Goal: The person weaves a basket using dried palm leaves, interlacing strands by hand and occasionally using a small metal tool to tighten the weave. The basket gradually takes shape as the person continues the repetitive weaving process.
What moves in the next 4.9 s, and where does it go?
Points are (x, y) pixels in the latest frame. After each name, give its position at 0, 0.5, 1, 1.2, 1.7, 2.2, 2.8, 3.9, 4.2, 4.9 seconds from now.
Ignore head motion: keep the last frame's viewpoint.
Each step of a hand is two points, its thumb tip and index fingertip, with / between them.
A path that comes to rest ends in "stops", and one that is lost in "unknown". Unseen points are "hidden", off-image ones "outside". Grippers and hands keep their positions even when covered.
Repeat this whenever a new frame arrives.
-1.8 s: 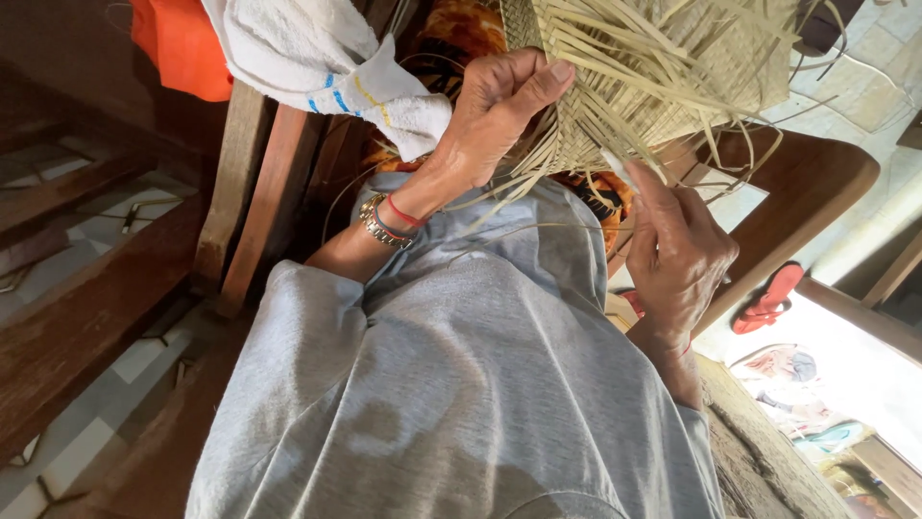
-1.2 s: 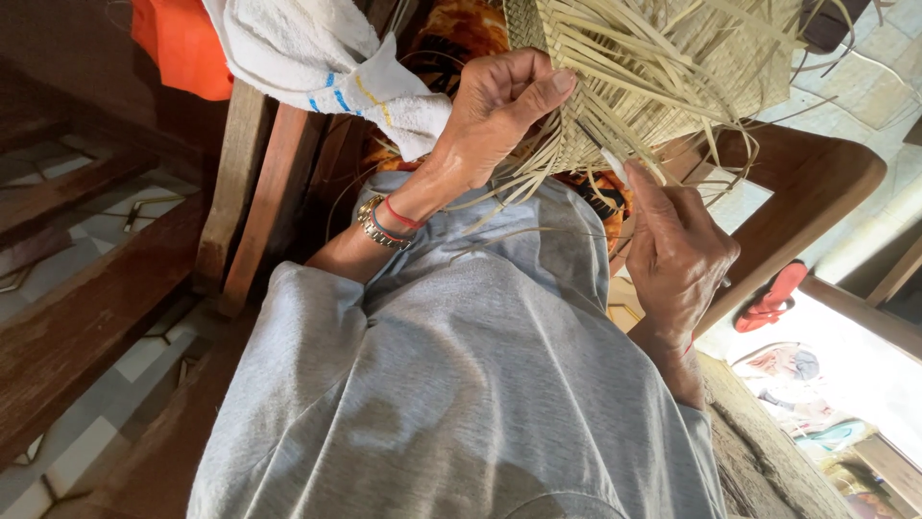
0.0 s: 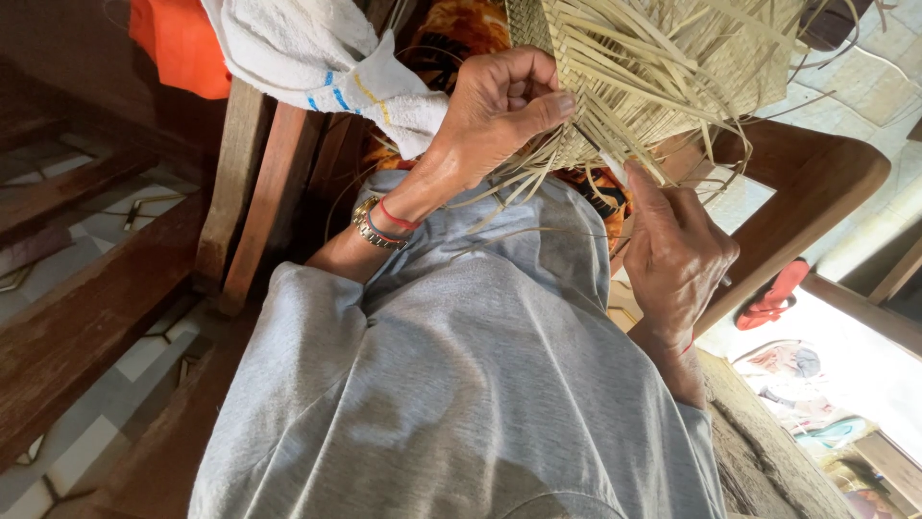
woven palm leaf basket: (657, 69) (657, 66) (655, 65) (655, 65) (655, 65) (658, 66) (652, 55) (627, 4) outside (618, 3)
slim metal weaving tool: (634, 185) (633, 183) (631, 180) (631, 180) (624, 175) (620, 174) (611, 164) (592, 134) (588, 132) (580, 125)
left hand: (578, 101)/(560, 106) (576, 106)/(555, 112) (574, 105)/(554, 109) (575, 104)/(555, 109) (572, 103)/(553, 107) (572, 101)/(551, 108) (568, 85)/(547, 89) (542, 56)/(513, 61) (535, 56)/(509, 61) (537, 62)/(507, 61)
right hand: (664, 191)/(634, 165) (648, 182)/(637, 161) (644, 180)/(631, 161) (641, 179)/(631, 161) (659, 190)/(620, 151) (645, 181)/(613, 143) (623, 170)/(608, 140) (605, 130)/(590, 127) (591, 127)/(586, 127) (592, 118)/(577, 119)

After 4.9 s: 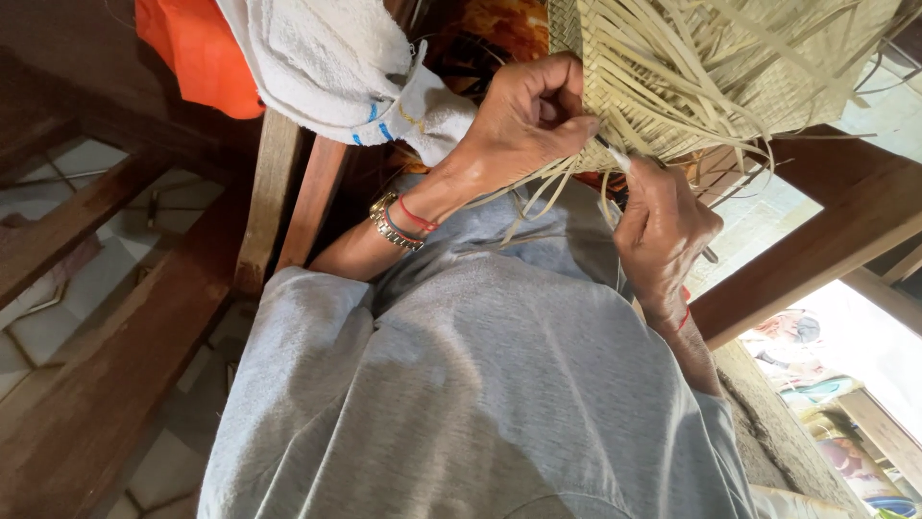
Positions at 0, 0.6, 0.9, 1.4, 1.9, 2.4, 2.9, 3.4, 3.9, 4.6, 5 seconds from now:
woven palm leaf basket: (699, 72) (698, 76) (705, 78) (700, 81) (699, 73) (704, 73) (700, 98) (684, 101) (684, 102) (686, 99) (689, 93)
slim metal weaving tool: (634, 173) (631, 172) (634, 171) (629, 171) (622, 168) (627, 174) (628, 185) (632, 204) (635, 207) (635, 202) (619, 175)
left hand: (598, 120)/(567, 121) (553, 110)/(577, 104) (559, 128)/(589, 128) (593, 143)/(584, 138) (506, 228)/(484, 232) (497, 202)/(483, 219) (579, 225)/(575, 234) (588, 173)/(606, 148) (593, 159)/(607, 148) (582, 184)/(588, 185) (574, 153)/(560, 153)
right hand: (647, 165)/(631, 168) (633, 167)/(626, 166) (636, 167)/(631, 168) (627, 168)/(623, 170) (618, 164)/(612, 167) (619, 175)/(621, 164) (655, 182)/(635, 188) (526, 218)/(537, 234) (496, 244)/(508, 234) (610, 173)/(606, 181) (601, 166)/(615, 162)

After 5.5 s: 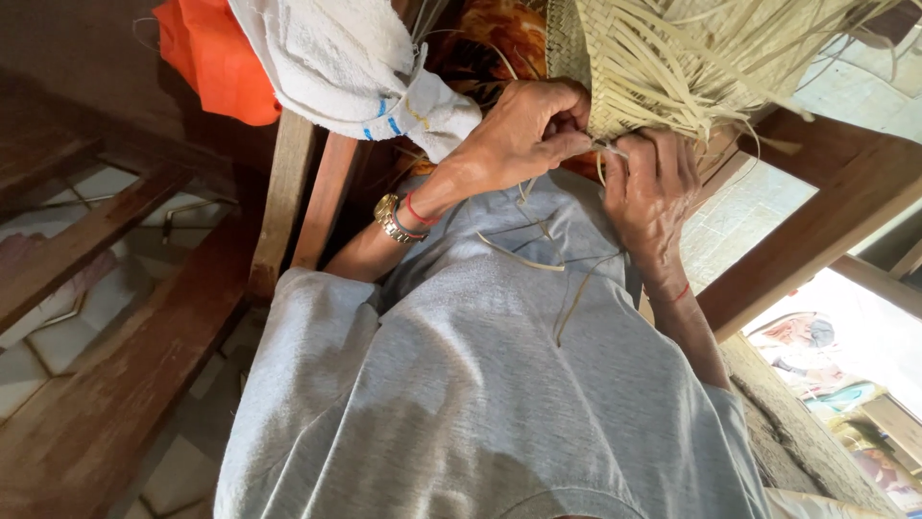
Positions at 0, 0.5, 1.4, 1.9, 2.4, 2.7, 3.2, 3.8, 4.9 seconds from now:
woven palm leaf basket: (684, 61) (681, 65) (684, 68) (681, 66) (678, 69) (678, 69) (720, 94) (642, 122) (628, 80)
slim metal weaving tool: (619, 153) (649, 173) (666, 169) (664, 178) (647, 179) (647, 181) (673, 197) (712, 221) (716, 195)
left hand: (580, 143)/(575, 139) (591, 141)/(572, 137) (598, 137)/(585, 139) (609, 134)/(576, 126) (576, 136)/(568, 144) (582, 140)/(565, 146) (704, 179)/(682, 200) (648, 226)/(627, 246) (633, 203)/(620, 235)
right hand: (609, 140)/(622, 149) (613, 143)/(618, 151) (617, 138)/(627, 143) (610, 136)/(619, 148) (600, 140)/(604, 150) (605, 148)/(605, 145) (743, 173)/(728, 171) (643, 215)/(647, 212) unknown

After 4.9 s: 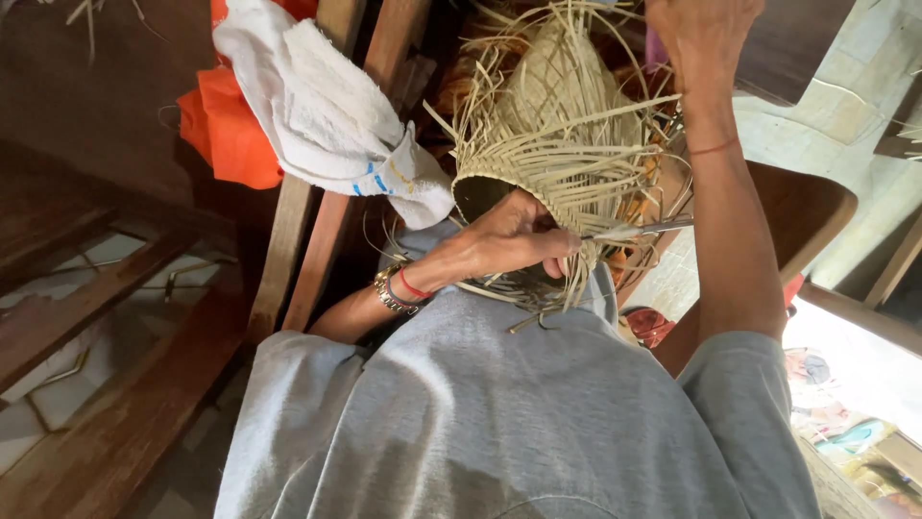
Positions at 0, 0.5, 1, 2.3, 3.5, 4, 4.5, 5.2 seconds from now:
slim metal weaving tool: (641, 231) (639, 211) (639, 211) (645, 221) (706, 239) (704, 239) (703, 239) (657, 220)
left hand: (576, 241)/(570, 269) (557, 213)/(546, 234) (558, 215)/(547, 230) (566, 194)/(553, 229) (571, 179)/(556, 222) (568, 184)/(556, 221) (578, 184)/(562, 234) (574, 186)/(562, 233)

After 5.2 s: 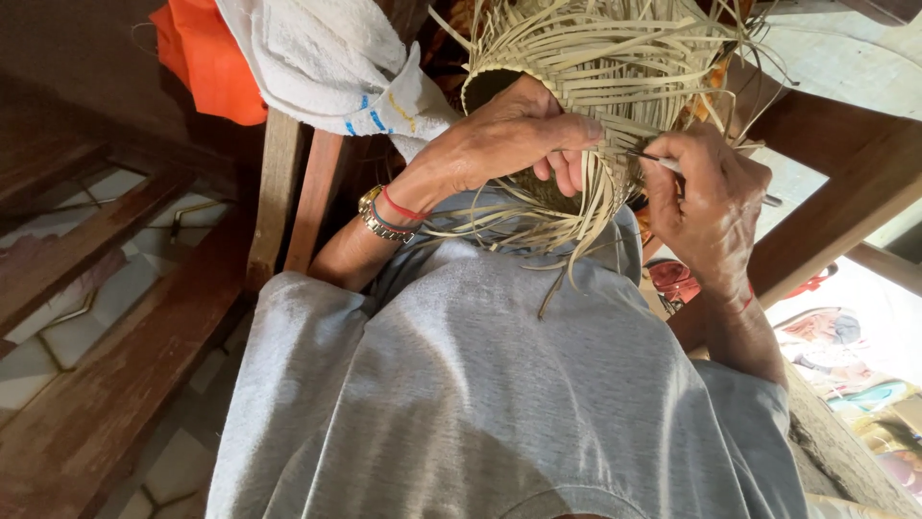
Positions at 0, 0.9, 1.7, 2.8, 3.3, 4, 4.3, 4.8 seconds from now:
slim metal weaving tool: (699, 176) hidden (768, 200) (734, 212) (735, 221) (701, 199) (696, 197) (686, 183)
left hand: (600, 132)/(581, 190) (601, 132)/(568, 186) (591, 132)/(575, 179) (590, 147)/(573, 186) (585, 146)/(561, 176) (588, 149)/(574, 176) (581, 145)/(544, 160) (600, 146)/(582, 167)
right hand: (655, 144)/(658, 152) (733, 148)/(740, 126) (736, 161)/(737, 166) (673, 158)/(628, 154) (672, 171)/(621, 163) (647, 156)/(612, 158) (635, 152)/(611, 165) (622, 155)/(633, 154)

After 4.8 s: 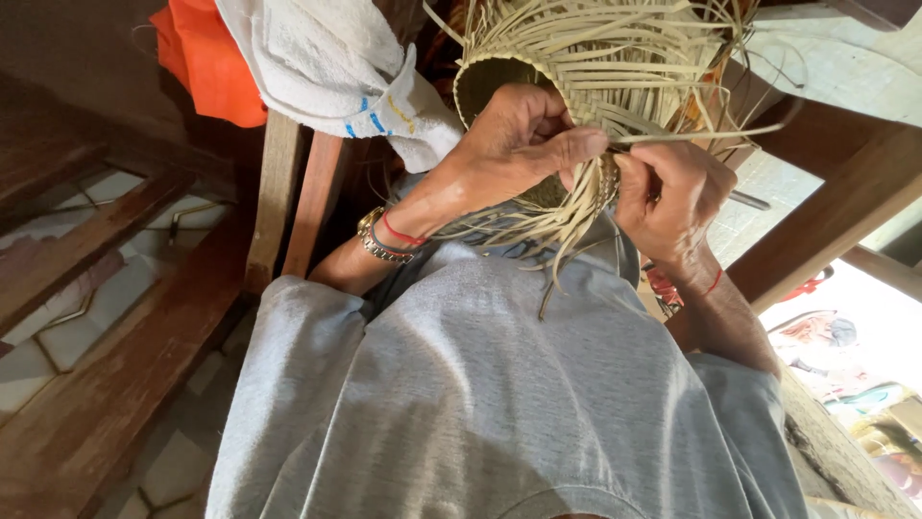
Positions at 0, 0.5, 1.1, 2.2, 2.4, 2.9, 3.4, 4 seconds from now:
woven palm leaf basket: (588, 87) (591, 65) (583, 64) (583, 53) (580, 65) (576, 63) (564, 86) (573, 72)
slim metal weaving tool: (689, 177) (700, 169) (690, 174) hidden hidden hidden (638, 207) (628, 171)
left hand: (603, 138)/(585, 161) (579, 129)/(613, 125) (596, 158)/(619, 147) (569, 166)/(573, 154) (611, 185)/(611, 192) (600, 184)/(609, 172) (578, 132)/(575, 134) (564, 154)/(559, 173)
right hand: (624, 150)/(636, 149) (641, 135)/(639, 127) (634, 136)/(624, 129) (601, 166)/(607, 143) (627, 183)/(628, 161) (631, 168)/(621, 166) (519, 270)/(518, 275) (600, 162)/(609, 147)

